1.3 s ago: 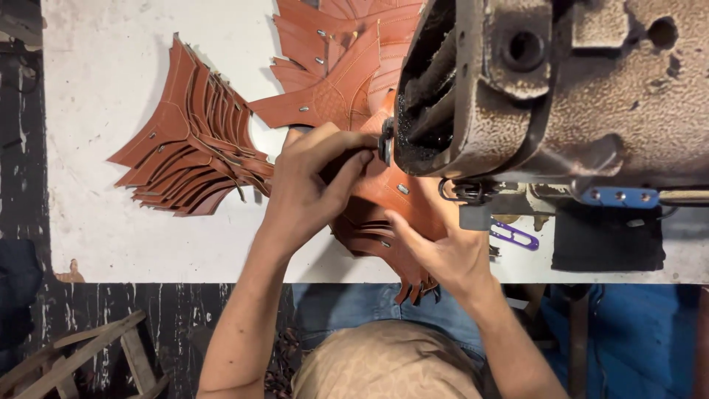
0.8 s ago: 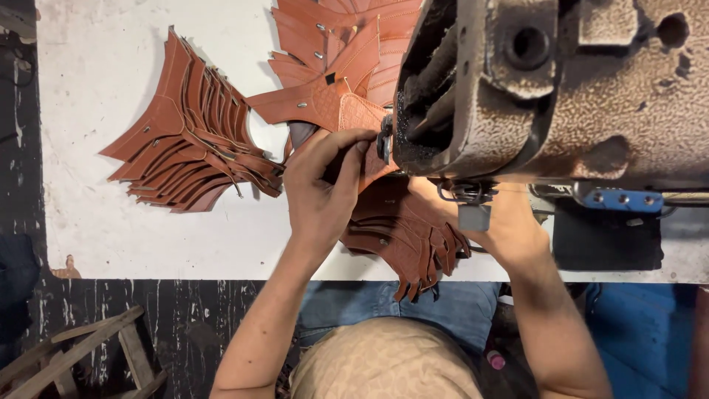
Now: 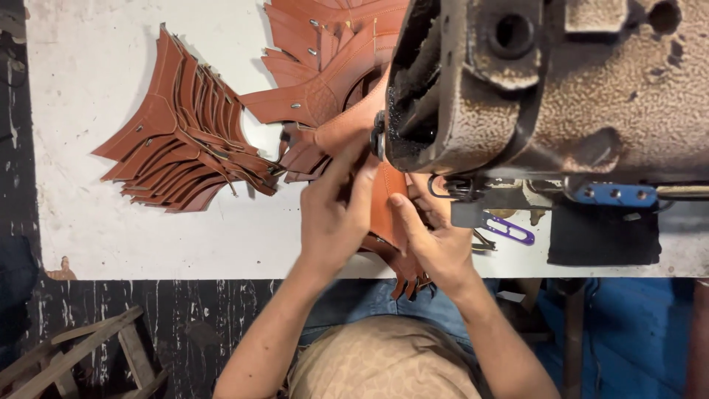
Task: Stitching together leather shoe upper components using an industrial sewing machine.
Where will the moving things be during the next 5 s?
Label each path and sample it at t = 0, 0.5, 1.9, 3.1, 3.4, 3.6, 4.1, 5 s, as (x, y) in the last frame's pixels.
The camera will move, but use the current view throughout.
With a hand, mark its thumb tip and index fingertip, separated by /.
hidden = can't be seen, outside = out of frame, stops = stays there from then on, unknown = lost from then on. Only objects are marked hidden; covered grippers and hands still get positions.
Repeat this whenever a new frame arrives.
brown Y-shaped leather upper: (371, 155) (375, 157) (345, 113) (278, 77) stops
brown Y-shaped leather upper: (409, 203) (409, 203) (409, 203) (416, 199) (415, 207) (382, 262) (353, 147) (286, 185)
left hand: (368, 167)/(364, 137) (343, 115)/(341, 90) (368, 144)/(378, 131) (386, 205)/(366, 180) (404, 232)/(382, 195) (397, 260)/(381, 235) (354, 145)/(372, 111) (290, 212)/(280, 182)
right hand: (398, 202)/(406, 165) (404, 193)/(403, 187) (517, 208)/(516, 194) (436, 211)/(456, 195) (448, 231)/(458, 228) (426, 253)/(436, 252) (391, 194)/(388, 193) (514, 245)/(527, 228)

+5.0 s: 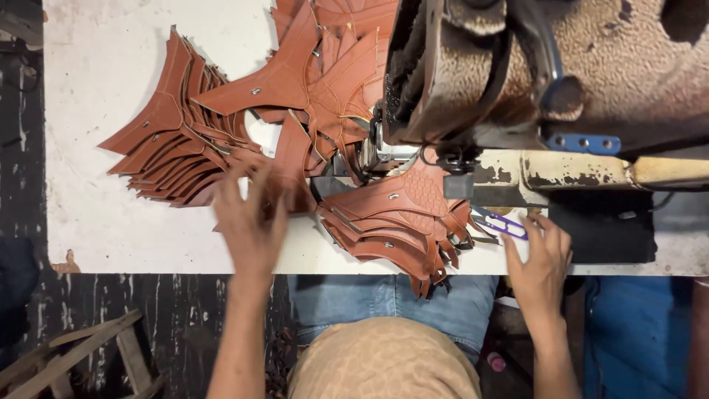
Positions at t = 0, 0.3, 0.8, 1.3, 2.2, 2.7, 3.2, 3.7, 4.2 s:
purple thread snips: (501, 224) (514, 251) (376, 237) (436, 202) (423, 255) (446, 265) (468, 288) (584, 313) (363, 216)
small dark half-round cover plate: hidden hidden hidden hidden (536, 220) (550, 236) stops
left hand: (288, 198)/(279, 167) (431, 262)/(435, 238) (395, 244)/(390, 228) (436, 205)/(450, 180) (451, 270)/(452, 245) (450, 293)/(458, 270) (489, 300)/(485, 276) (593, 305)/(618, 289) (372, 212)/(369, 198)
right hand: (507, 235)/(519, 218) (508, 253)/(517, 246) (411, 154)/(421, 162) (520, 149)/(508, 153) (525, 213)/(537, 205) outside outside (676, 270)/(659, 255) outside

